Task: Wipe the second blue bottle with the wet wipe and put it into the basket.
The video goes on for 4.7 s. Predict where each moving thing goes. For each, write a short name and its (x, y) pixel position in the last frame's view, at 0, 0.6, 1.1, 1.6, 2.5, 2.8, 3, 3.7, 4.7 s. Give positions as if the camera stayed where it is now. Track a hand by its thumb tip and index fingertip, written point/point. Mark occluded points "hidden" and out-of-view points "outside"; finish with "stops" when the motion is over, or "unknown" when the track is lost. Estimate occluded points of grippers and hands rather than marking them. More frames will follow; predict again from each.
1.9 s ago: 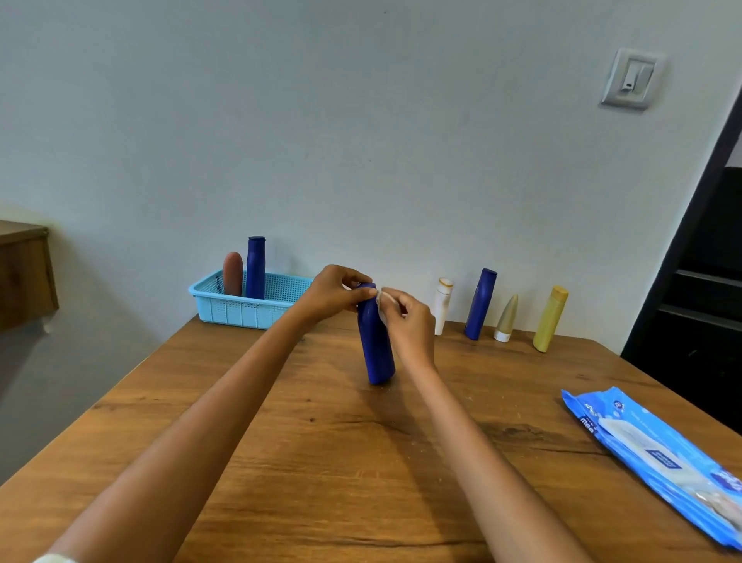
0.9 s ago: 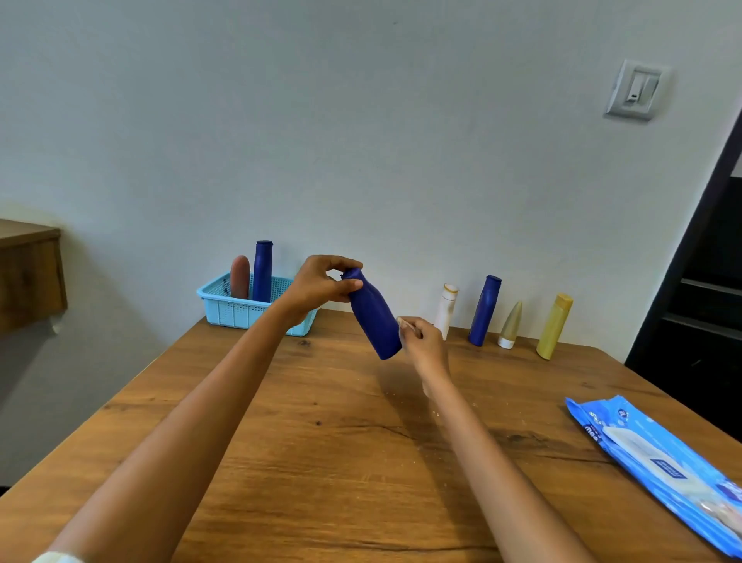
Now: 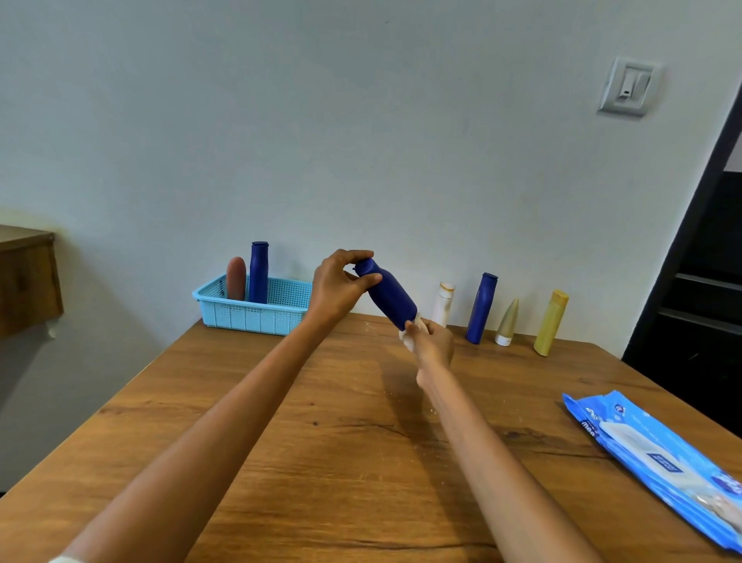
dark blue bottle: (388, 295) (373, 314) (366, 337) (365, 338) (368, 331) (362, 333) (360, 332) (356, 329) (362, 303)
crumpled white wet wipe: (412, 332) (396, 293) (398, 294) (402, 295) (391, 319) (390, 315) (376, 348) (375, 337) (408, 324)
left hand: (377, 275)/(369, 251) (383, 283)/(361, 239) (389, 304)/(380, 251) (394, 308)/(383, 255) (384, 301)/(383, 277) (382, 291)/(378, 280) (363, 280)/(368, 277) (363, 291)/(357, 278) (357, 264)/(344, 264)
right hand: (408, 321)/(411, 322) (402, 284)/(393, 271) (392, 290)/(389, 283) (404, 289)/(392, 285) (394, 311)/(384, 306) (394, 295)/(377, 293) (380, 333)/(368, 326) (379, 318)/(376, 313) (414, 319)/(411, 312)

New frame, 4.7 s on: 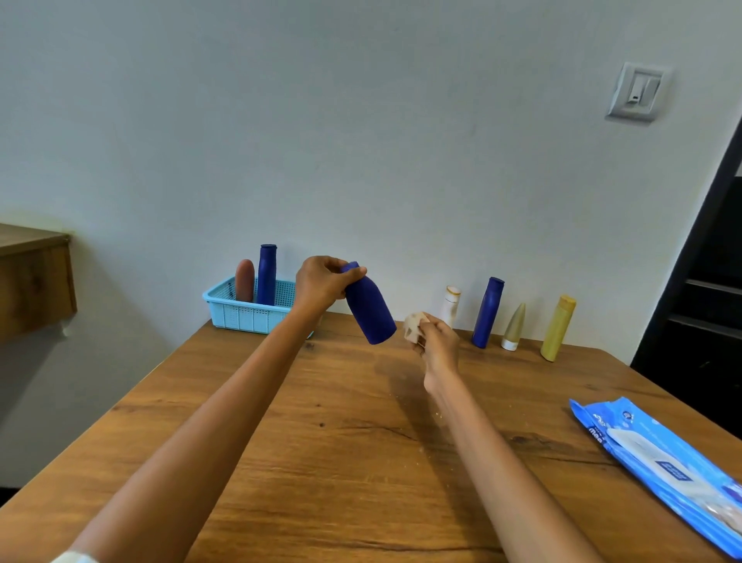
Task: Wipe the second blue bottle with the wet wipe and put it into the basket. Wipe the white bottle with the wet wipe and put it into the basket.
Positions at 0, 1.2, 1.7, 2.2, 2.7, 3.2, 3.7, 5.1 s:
dark blue bottle: (369, 305) (393, 335) (373, 309) (368, 295) (335, 262) (290, 269) (292, 282) (294, 279)
crumpled white wet wipe: (414, 327) (404, 304) (403, 352) (404, 339) (376, 290) (318, 281) (322, 287) (485, 275)
left hand: (364, 268)/(352, 267) (389, 291)/(387, 285) (357, 268)/(356, 257) (355, 263)/(351, 249) (333, 227)/(320, 215) (308, 238)/(293, 229) (311, 252)/(287, 246) (465, 305)/(448, 284)
right hand: (421, 322)/(418, 316) (406, 297)/(400, 285) (406, 338)/(401, 345) (411, 332)/(404, 330) (378, 284)/(380, 275) (318, 279)/(315, 271) (324, 279)/(321, 274) (487, 274)/(492, 268)

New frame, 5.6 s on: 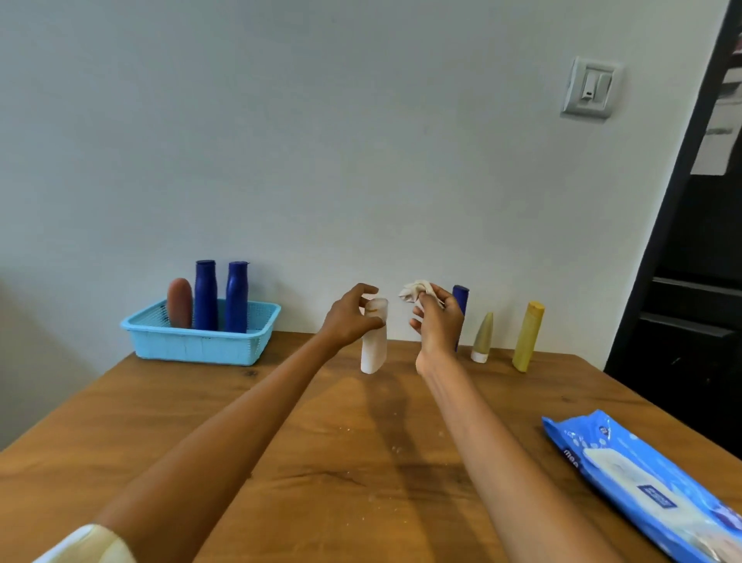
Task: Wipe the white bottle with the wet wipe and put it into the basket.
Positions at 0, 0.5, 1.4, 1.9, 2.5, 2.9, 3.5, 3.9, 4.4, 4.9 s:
crumpled white wet wipe: (417, 293) (361, 345) (320, 333) (295, 345) (299, 368) (313, 357) (292, 352) (307, 357) (306, 381) (308, 377)
white bottle: (374, 335) (320, 371) (291, 379) (280, 385) (275, 380) (282, 383) (278, 384) (281, 382) (296, 415) (296, 410)
left hand: (381, 318)/(375, 288) (315, 346)/(312, 318) (295, 353)/(296, 333) (273, 357)/(284, 341) (271, 357)/(264, 327) (272, 341)/(281, 328) (265, 341)/(274, 329) (261, 344)/(270, 333) (278, 385)/(284, 355) (271, 414)/(278, 376)
right hand: (424, 291)/(425, 285) (367, 345)/(369, 333) (324, 333)/(320, 318) (287, 344)/(285, 343) (290, 360)/(292, 362) (308, 353)/(307, 357) (286, 348)/(287, 355) (297, 355)/(301, 354) (298, 381)/(305, 386) (304, 375)/(310, 372)

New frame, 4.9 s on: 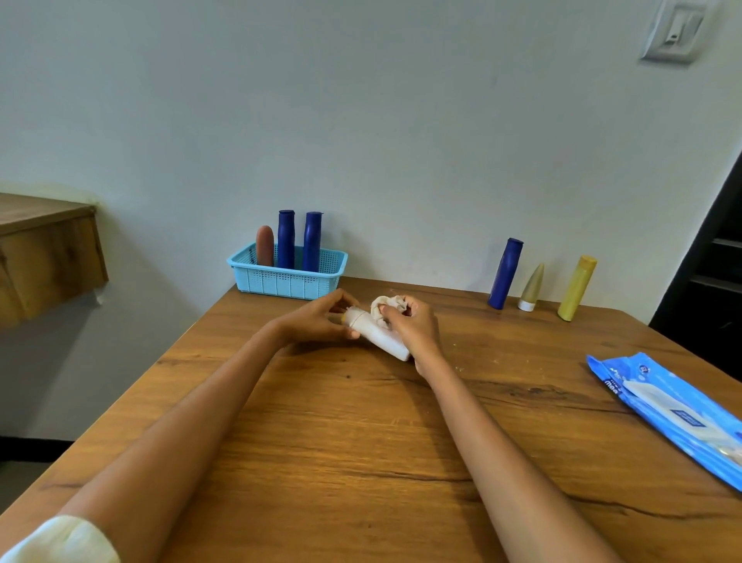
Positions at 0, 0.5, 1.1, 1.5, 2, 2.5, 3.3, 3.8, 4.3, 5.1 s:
crumpled white wet wipe: (386, 308) (384, 301) (398, 313) (397, 322) (392, 320) (387, 310) (400, 317) (404, 300) (396, 308) (380, 305)
white bottle: (377, 333) (372, 320) (372, 319) (370, 318) (370, 315) (371, 316) (374, 316) (379, 319) (382, 319) (376, 317)
left hand: (358, 334)/(360, 307) (358, 306)/(369, 281) (359, 304)/(367, 279) (356, 303)/(367, 279) (357, 301)/(365, 277) (357, 302)/(365, 277) (360, 300)/(368, 273) (361, 303)/(372, 277) (369, 303)/(378, 276) (363, 300)/(371, 273)
right hand: (384, 305)/(387, 304) (375, 297)/(378, 299) (389, 309)/(391, 311) (387, 320)/(391, 324) (378, 326)/(391, 334) (384, 316)/(381, 305) (400, 324)/(383, 317) (412, 305)/(401, 293) (400, 298)/(394, 327) (383, 297)/(375, 300)

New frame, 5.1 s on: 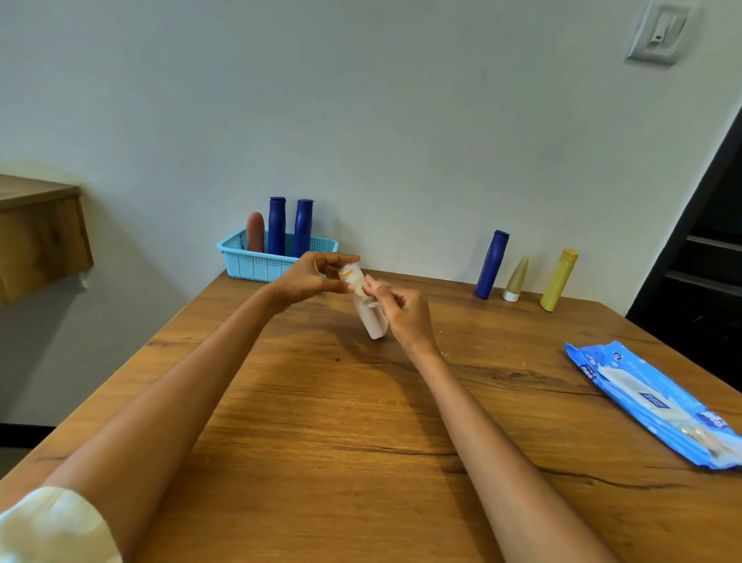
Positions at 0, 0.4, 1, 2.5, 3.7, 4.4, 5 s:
crumpled white wet wipe: (370, 291) (372, 289) (378, 307) (404, 275) (385, 286) (373, 289) (368, 305)
left hand: (353, 286)/(361, 261) (353, 285)/(360, 260) (351, 283)/(356, 259) (399, 263)/(374, 246) (378, 276)/(376, 254) (365, 268)/(362, 253) (357, 269)/(351, 257)
right hand: (373, 284)/(365, 286) (372, 284)/(364, 281) (381, 295)/(387, 326) (407, 271)/(412, 260) (393, 276)/(383, 270) (373, 290)/(365, 295) (373, 303)/(368, 297)

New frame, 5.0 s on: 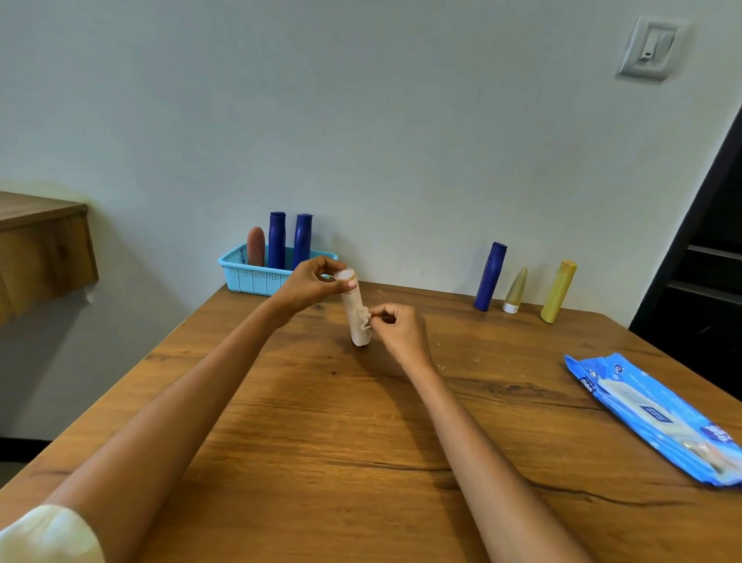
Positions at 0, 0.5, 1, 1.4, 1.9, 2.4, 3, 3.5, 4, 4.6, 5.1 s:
crumpled white wet wipe: (365, 318) (354, 308) (362, 293) (372, 313) (371, 338) (372, 308) (376, 322) (365, 328) (356, 346) (367, 327) (364, 293)
right hand: (370, 316)/(365, 310) (360, 307)/(358, 294) (361, 292)/(360, 270) (381, 313)/(379, 300) (363, 324)/(367, 331) (378, 302)/(373, 295) (376, 311)/(370, 314) (362, 326)/(365, 324) (356, 339)/(362, 334) (351, 324)/(368, 318) (367, 296)/(367, 284)

